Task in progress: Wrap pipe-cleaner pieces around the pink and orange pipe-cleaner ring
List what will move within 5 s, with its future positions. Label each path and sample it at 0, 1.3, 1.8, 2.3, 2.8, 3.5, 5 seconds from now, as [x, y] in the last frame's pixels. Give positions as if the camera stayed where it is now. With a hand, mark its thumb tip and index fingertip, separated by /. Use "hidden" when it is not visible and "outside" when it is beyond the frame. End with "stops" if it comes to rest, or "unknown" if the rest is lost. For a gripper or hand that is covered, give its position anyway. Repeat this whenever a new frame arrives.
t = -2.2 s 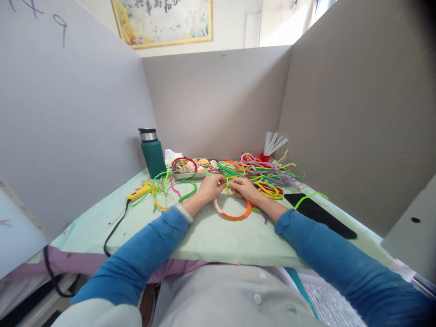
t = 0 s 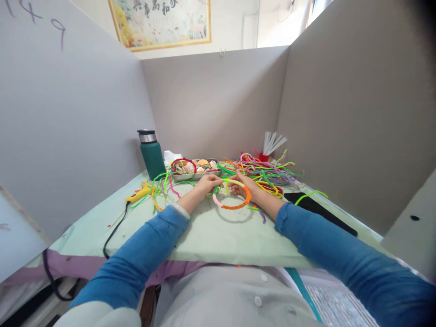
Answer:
lime green pipe cleaner: [226, 183] [222, 185] [222, 185] [222, 185] [223, 184] [222, 183] [214, 178]
right hand: [236, 170]/[229, 181] [224, 182]/[226, 188] stops

